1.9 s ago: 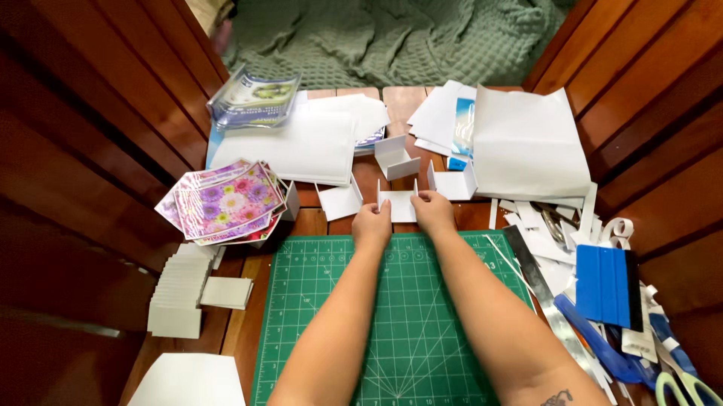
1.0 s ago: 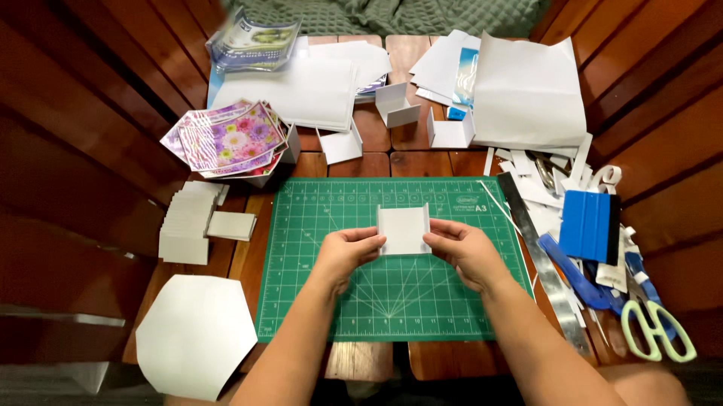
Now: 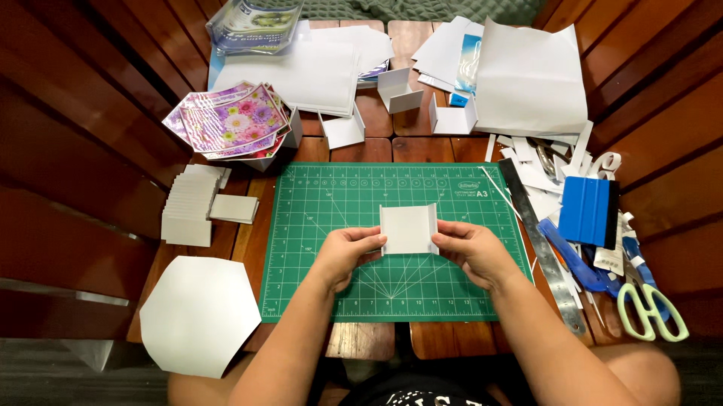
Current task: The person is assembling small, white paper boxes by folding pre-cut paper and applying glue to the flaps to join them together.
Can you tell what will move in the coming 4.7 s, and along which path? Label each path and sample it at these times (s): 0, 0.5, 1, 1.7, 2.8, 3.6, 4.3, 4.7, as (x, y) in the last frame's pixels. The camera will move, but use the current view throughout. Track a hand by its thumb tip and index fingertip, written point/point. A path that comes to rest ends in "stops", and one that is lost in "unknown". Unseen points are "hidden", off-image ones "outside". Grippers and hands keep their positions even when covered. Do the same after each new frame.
white U-shaped folded card: (408, 229) (412, 235) (420, 249) stops
left hand: (388, 238)/(383, 230) (394, 239)/(388, 235) (402, 239)/(394, 245) (399, 236)/(394, 243) (400, 236)/(394, 244) (396, 231)/(387, 241) (405, 243)/(384, 238) (403, 243)/(393, 240)
right hand: (430, 238)/(431, 223) (436, 241)/(436, 228) (440, 246)/(445, 240) (442, 242)/(442, 237) stops

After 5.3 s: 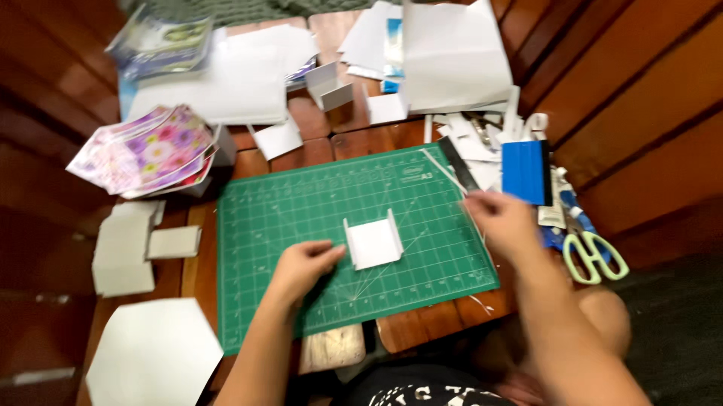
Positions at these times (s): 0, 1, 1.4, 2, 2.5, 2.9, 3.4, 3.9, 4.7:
white U-shaped folded card: (373, 242) (368, 242) (352, 232) stops
white glue tube: (552, 212) (563, 199) (591, 175) (602, 176) (600, 165) (597, 168) (670, 185) (619, 197) (421, 271)
small white glue cap: hidden hidden (552, 162) (555, 161) (574, 131) (580, 127) (653, 138) (583, 182) (379, 295)
left hand: (346, 247)/(333, 246) (364, 274)/(330, 210) (365, 264)/(306, 217) (398, 269)/(349, 233) (553, 197)/(545, 177) (591, 199)/(590, 190) (584, 194)/(589, 191) (534, 194)/(551, 178) (386, 295)/(375, 301)
right hand: (459, 212)/(462, 206) (559, 214)/(569, 191) (598, 187)/(612, 165) (600, 184)/(628, 172) (621, 188)/(631, 191) (615, 192)/(609, 187) (680, 215)/(696, 203) (653, 199)/(645, 189) (412, 256)/(404, 268)

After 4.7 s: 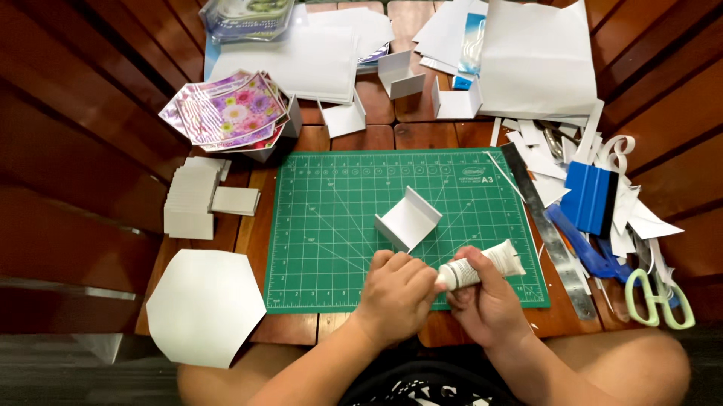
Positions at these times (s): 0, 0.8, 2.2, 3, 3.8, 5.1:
white U-shaped folded card: (408, 220) (408, 220) (408, 220) (409, 219) (407, 217) (437, 226)
white glue tube: (481, 266) (483, 263) (510, 241) (518, 240) (508, 245) (469, 260)
small white glue cap: (433, 282) (426, 263) (324, 235) stops
left hand: (444, 283)/(428, 287) (419, 243)/(413, 285) (327, 234)/(319, 238) (407, 259)/(376, 213) (403, 214)/(380, 220) (421, 264)/(406, 233)
right hand: (469, 251)/(457, 261) (469, 248)/(462, 247) (509, 227)/(493, 221) (522, 228)/(503, 221) (506, 236)/(490, 228) (452, 260)/(467, 240)

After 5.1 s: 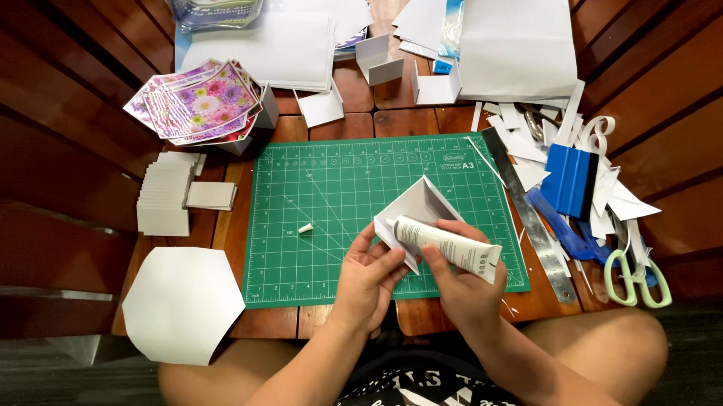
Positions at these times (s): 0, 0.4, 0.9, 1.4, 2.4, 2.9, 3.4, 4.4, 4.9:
white U-shaped folded card: (416, 214) (419, 214) (420, 213) (421, 213) (415, 213) (405, 212) (403, 211) (399, 209) (408, 244)
white glue tube: (445, 247) (444, 247) (446, 247) (446, 248) (450, 257) (453, 264) (457, 267) (474, 275) (484, 229)
left hand: (400, 253)/(385, 222) (406, 259)/(388, 223) (404, 260)/(386, 223) (405, 259)/(387, 221) (398, 258)/(379, 218) (386, 252)/(367, 215) (384, 250)/(363, 213) (381, 247)/(362, 211) (409, 280)/(382, 221)
right hand: (429, 248)/(443, 227) (425, 248)/(441, 227) (427, 249)/(440, 229) (427, 249)/(439, 228) (433, 256)/(445, 239) (434, 262)/(447, 247) (440, 266)/(449, 250) (452, 272)/(462, 258) (500, 227)/(486, 219)

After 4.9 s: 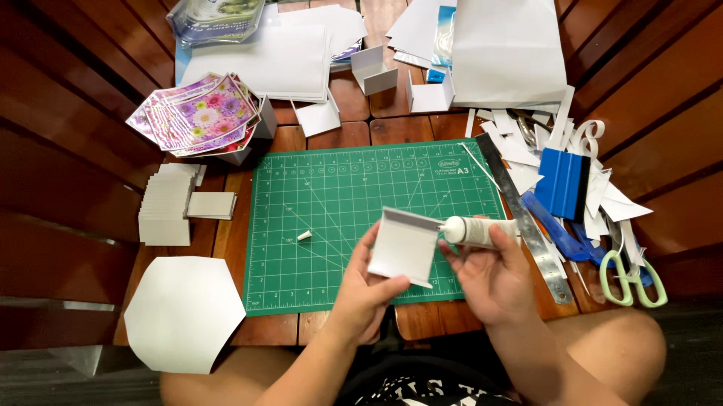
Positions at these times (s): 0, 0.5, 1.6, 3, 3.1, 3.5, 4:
white U-shaped folded card: (404, 247) (408, 278) (383, 252) (396, 230) (399, 230) (409, 227) (411, 226)
white glue tube: (479, 231) (464, 238) (458, 244) (466, 277) (458, 275) (435, 263) (432, 259)
left hand: (406, 283)/(379, 226) (365, 248)/(414, 242) (334, 237)/(360, 226) (388, 258)/(385, 232) (391, 261)/(387, 232) (405, 274)/(391, 231) (406, 277)/(391, 230)
right hand: (494, 229)/(480, 221) (478, 232)/(460, 228) (472, 237)/(456, 233) (450, 279)/(462, 258) (443, 275)/(452, 257) (422, 266)/(429, 245) (417, 262)/(424, 242)

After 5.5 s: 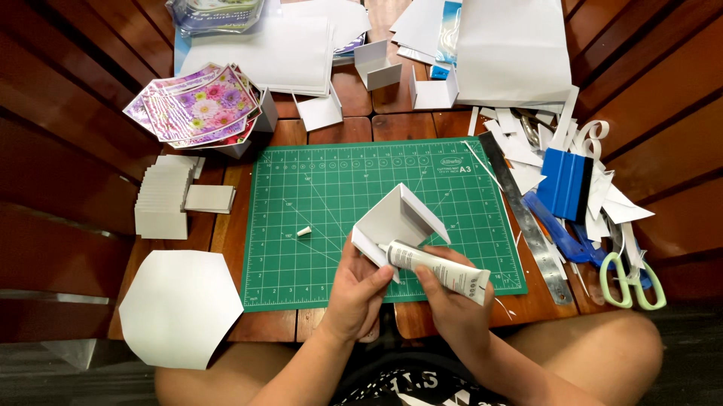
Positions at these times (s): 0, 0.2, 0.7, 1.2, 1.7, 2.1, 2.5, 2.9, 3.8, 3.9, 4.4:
white U-shaped folded card: (396, 226) (397, 224) (407, 225) (397, 224) (386, 223) (381, 221) (377, 220) (375, 209) stops
white glue tube: (437, 270) (436, 272) (432, 265) (433, 270) (437, 275) (437, 276) (439, 279) (473, 253) (485, 239) stops
left hand: (391, 269)/(375, 223) (390, 269)/(374, 222) (400, 275)/(384, 223) (389, 271)/(370, 220) (379, 266)/(365, 220) (374, 262)/(361, 220) (370, 258)/(358, 219) (361, 233)/(351, 196) (404, 124)/(394, 94) (410, 117)/(398, 82) (413, 113)/(402, 72)
right hand: (421, 270)/(428, 253) (418, 272)/(425, 254) (416, 267)/(424, 248) (416, 273)/(424, 253) (419, 274)/(427, 258) (422, 276)/(428, 260) (424, 277)/(428, 263) (478, 252)/(463, 244) (493, 245)/(478, 224) (496, 245)/(479, 226) (504, 246)/(484, 230)

